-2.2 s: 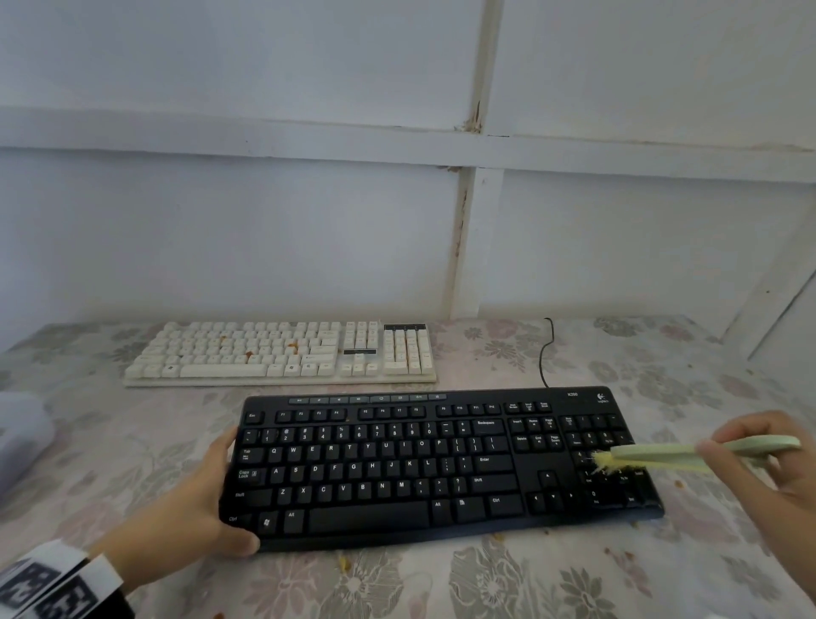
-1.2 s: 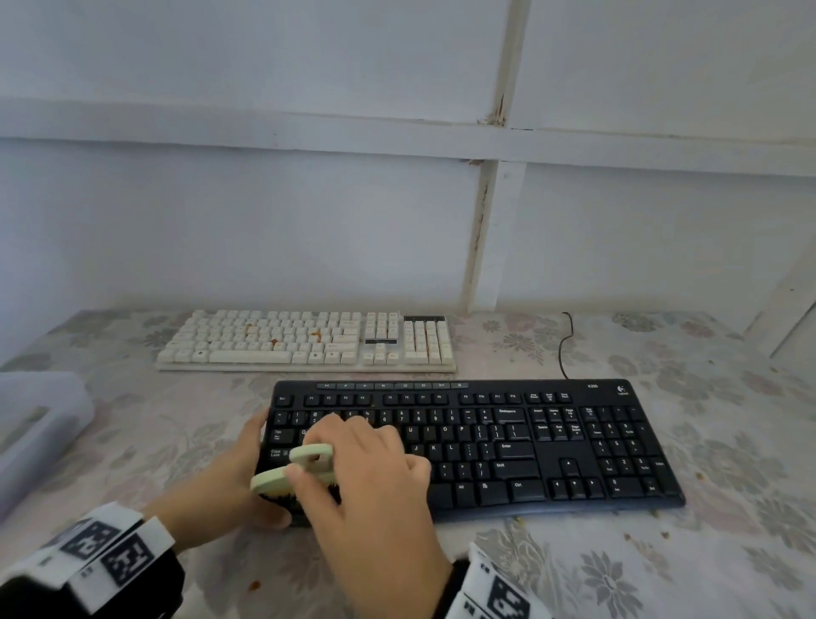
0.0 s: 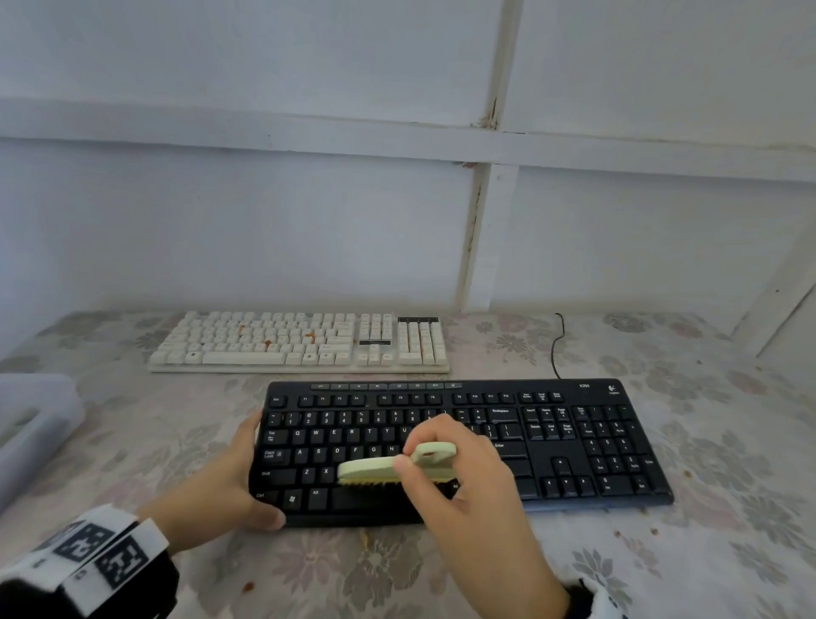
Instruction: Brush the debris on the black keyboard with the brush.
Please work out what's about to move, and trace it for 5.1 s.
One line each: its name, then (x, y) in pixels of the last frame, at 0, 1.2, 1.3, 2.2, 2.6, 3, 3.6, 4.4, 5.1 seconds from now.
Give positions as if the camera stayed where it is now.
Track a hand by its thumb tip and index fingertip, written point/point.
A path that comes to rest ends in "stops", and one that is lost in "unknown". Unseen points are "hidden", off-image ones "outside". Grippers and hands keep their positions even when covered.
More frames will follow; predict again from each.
black keyboard: (456, 444) (442, 451) (441, 452) (442, 453) (451, 450) (459, 446) (457, 441) (448, 452) (441, 453)
green brush with yellow bristles: (393, 468) (577, 462) (605, 450) (679, 459) (554, 451) (309, 499) (411, 504) (563, 489) (630, 483)
right hand: (396, 469)/(399, 454) (590, 450)/(600, 451) (618, 437)/(631, 438) (699, 436)/(712, 441) (568, 446)/(582, 445) (314, 507)/(321, 483) (422, 512)/(418, 493) (572, 482)/(584, 480) (647, 477)/(658, 473)

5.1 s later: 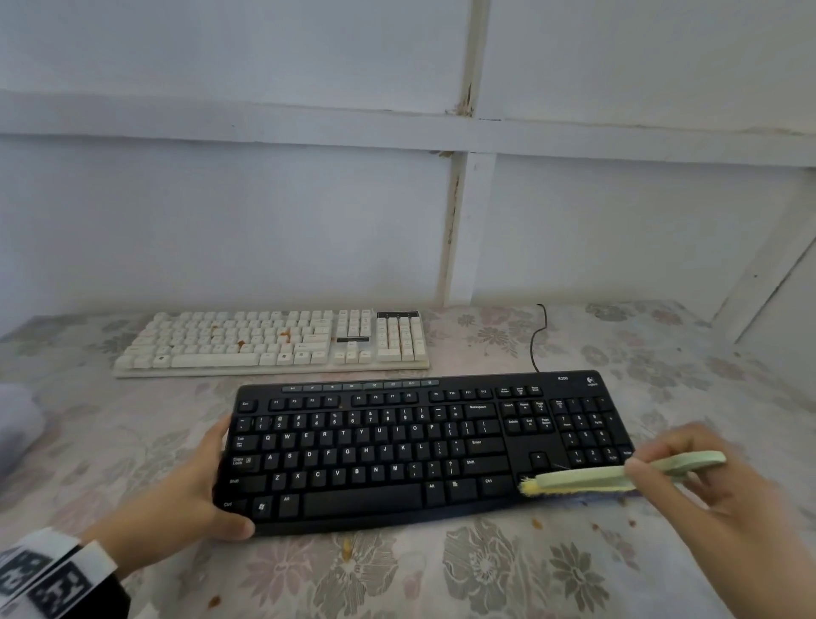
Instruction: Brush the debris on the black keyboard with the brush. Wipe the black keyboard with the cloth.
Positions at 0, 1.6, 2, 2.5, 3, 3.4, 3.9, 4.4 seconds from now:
black keyboard: (426, 448) (434, 451) (435, 451) (429, 451) (187, 416) stops
green brush with yellow bristles: (604, 479) (677, 438) (697, 444) (676, 440) (419, 431) (79, 405) outside outside
left hand: (250, 545)/(252, 411) (255, 539)/(270, 421) (248, 546)/(255, 435) (260, 532)/(246, 441) (182, 497)/(185, 418) outside outside outside
right hand: (622, 471)/(632, 468) (750, 398)/(706, 381) (797, 474)/(710, 429) (814, 499)/(685, 422) (421, 419)/(430, 397) (62, 334)/(81, 340) outside outside

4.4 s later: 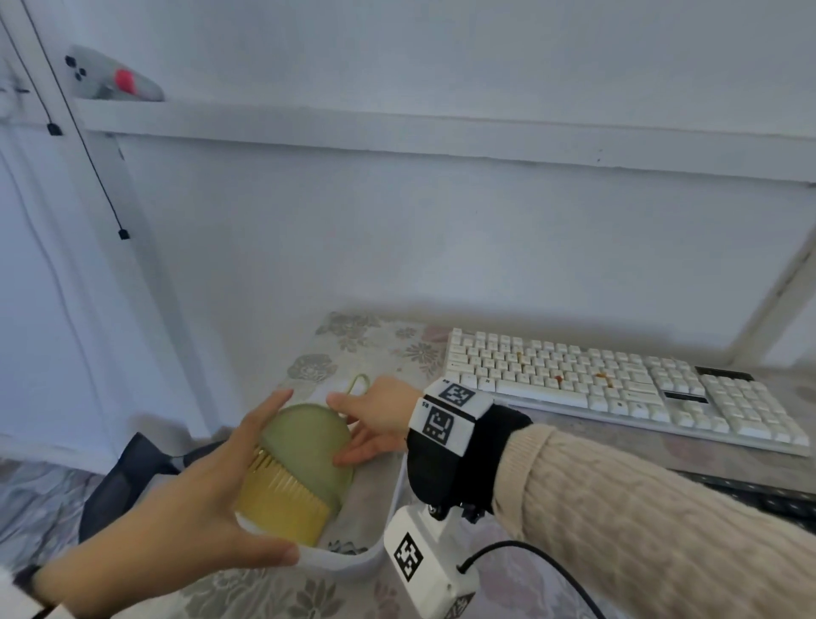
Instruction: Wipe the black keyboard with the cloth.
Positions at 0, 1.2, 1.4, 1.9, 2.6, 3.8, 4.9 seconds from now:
black keyboard: (765, 499) (765, 499) (765, 499) (765, 499) (765, 499) outside outside
grey cloth: (367, 495) (371, 465) (417, 412) outside outside outside outside
left hand: (305, 551)/(287, 379) (303, 568)/(296, 400) (371, 512)/(355, 377) (720, 594)/(602, 404) outside/(766, 451) outside/(669, 471) outside/(672, 473)
right hand: (325, 402)/(343, 427) (357, 418)/(366, 402) (415, 360)/(417, 351) outside/(800, 402) outside outside outside/(801, 567)

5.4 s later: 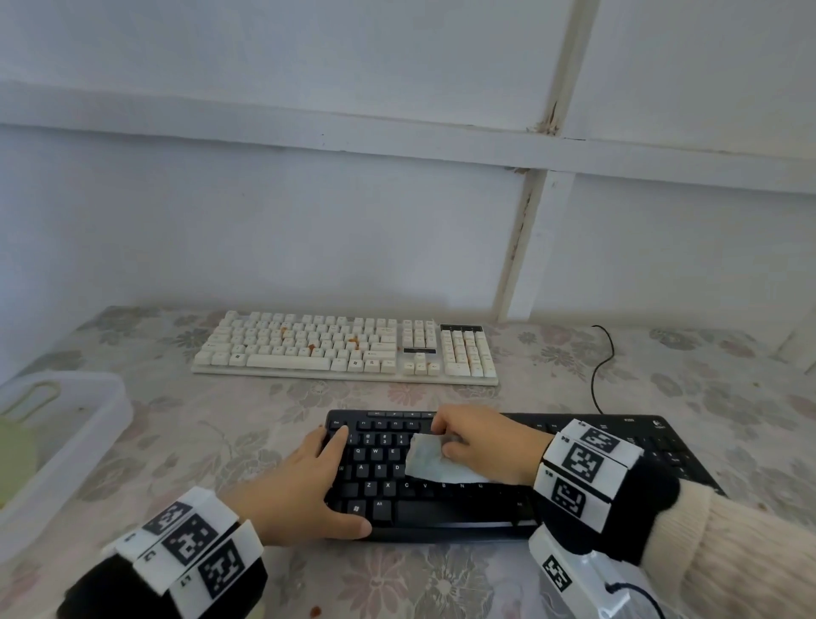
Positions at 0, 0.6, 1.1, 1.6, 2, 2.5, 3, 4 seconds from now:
black keyboard: (504, 485) (501, 476) (443, 480) (511, 467) (494, 475) (503, 473) (528, 463) (486, 473)
grey cloth: (433, 461) (435, 470) (382, 399) (345, 406) (446, 410) (584, 408) hidden hidden
left hand: (380, 518)/(346, 413) (380, 520)/(339, 398) (367, 526)/(361, 411) (368, 538)/(353, 415) (369, 550)/(361, 429) (368, 547)/(363, 430) (368, 529)/(359, 421) (368, 564)/(365, 437)
right hand: (439, 441)/(430, 433) (433, 462)/(438, 458) (371, 386)/(381, 390) (365, 414)/(351, 403) (455, 404)/(437, 404) (587, 404)/(601, 422) (353, 389)/(354, 393) (411, 391)/(414, 391)

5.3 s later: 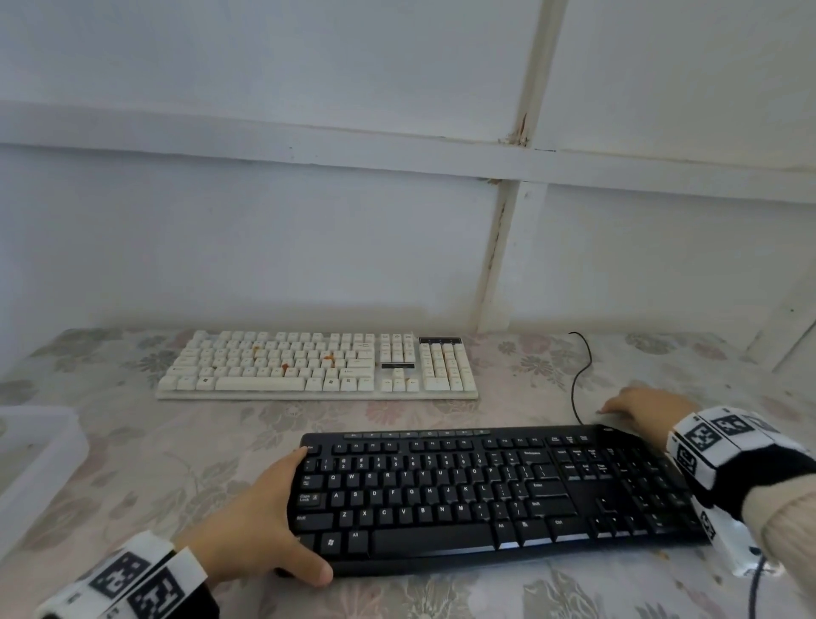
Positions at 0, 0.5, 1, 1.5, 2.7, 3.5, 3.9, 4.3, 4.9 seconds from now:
grey cloth: (612, 421) (622, 420) (353, 426) (434, 435) (465, 437) (357, 440) (520, 436) (621, 430) (550, 437)
right hand: (614, 412)/(595, 408) (623, 410)/(611, 409) (361, 423)/(339, 413) (441, 433)/(424, 420) (465, 435)/(455, 426) (375, 443)/(357, 432) (523, 435)/(509, 431) (618, 416)/(626, 421) (542, 416)/(554, 427)

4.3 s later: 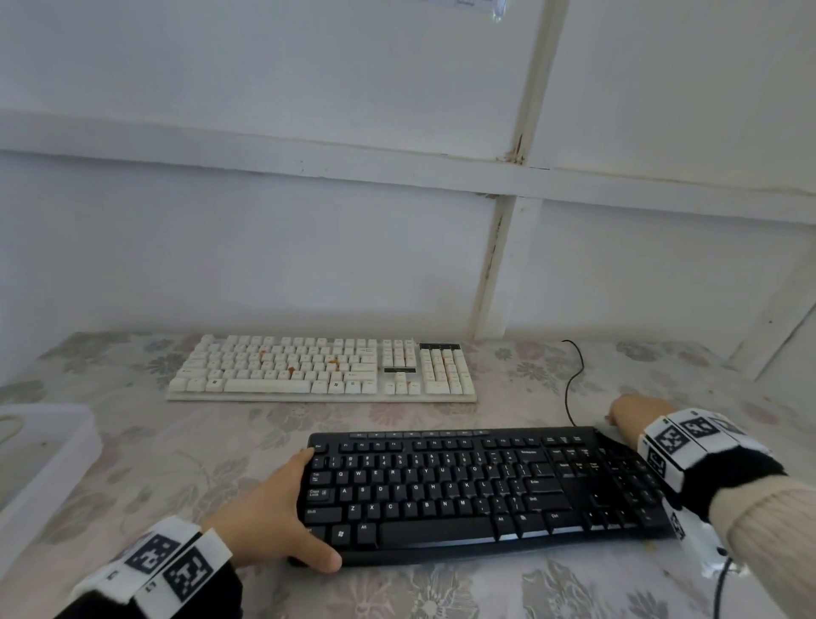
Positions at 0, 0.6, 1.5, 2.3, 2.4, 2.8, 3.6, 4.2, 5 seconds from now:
black keyboard: (488, 490) (491, 490) (485, 495) (506, 488) (489, 488) (479, 490) (486, 491) stops
grey cloth: (612, 431) (546, 438) (432, 449) (362, 452) (403, 452) (411, 436) (457, 447) (602, 441) (538, 441)
right hand: (609, 418)/(616, 423) (538, 418)/(549, 428) (450, 455)/(434, 446) (367, 451)/(361, 433) (408, 454)/(392, 435) (419, 434)/(404, 429) (471, 446)/(459, 438) (599, 439)/(605, 451) (554, 445)/(551, 454)

